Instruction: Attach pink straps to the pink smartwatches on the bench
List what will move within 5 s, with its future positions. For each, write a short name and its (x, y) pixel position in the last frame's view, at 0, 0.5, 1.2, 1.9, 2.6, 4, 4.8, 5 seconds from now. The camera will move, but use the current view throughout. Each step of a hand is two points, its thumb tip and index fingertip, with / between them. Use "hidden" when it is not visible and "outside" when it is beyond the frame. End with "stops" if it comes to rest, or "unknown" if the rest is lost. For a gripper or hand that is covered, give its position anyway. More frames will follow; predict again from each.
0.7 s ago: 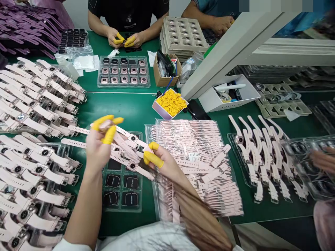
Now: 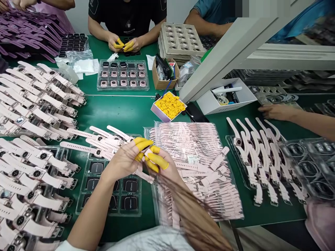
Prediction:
pink smartwatch with pink strap: (146, 151) (147, 151) (149, 150) (136, 150) (113, 170) (86, 166) stops
left hand: (139, 155)/(155, 144) (140, 153)/(155, 143) (145, 155)/(158, 143) (126, 151)/(134, 135) (96, 163)/(98, 162) (136, 153)/(152, 143) (141, 152)/(152, 140) (141, 153)/(152, 143)
right hand: (147, 154)/(148, 159) (147, 153)/(147, 159) (150, 149)/(152, 157) (141, 155)/(141, 156) (134, 179)/(133, 177) (139, 160)/(140, 163) (147, 148)/(149, 156) (147, 149)/(147, 156)

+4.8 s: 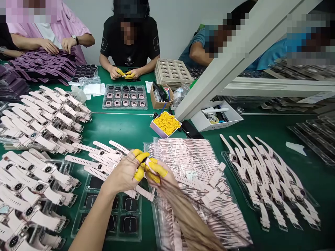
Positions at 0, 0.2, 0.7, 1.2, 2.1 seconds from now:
pink smartwatch with pink strap: (145, 162) (144, 164) (135, 157) (124, 151) (145, 163)
left hand: (142, 166)/(152, 155) (142, 167)/(152, 158) (137, 159)/(138, 155) (128, 155)/(131, 148) (144, 169)/(155, 157)
right hand: (148, 162)/(149, 170) (147, 163)/(147, 170) (146, 165)/(142, 173) (143, 168)/(142, 171) (147, 162)/(148, 170)

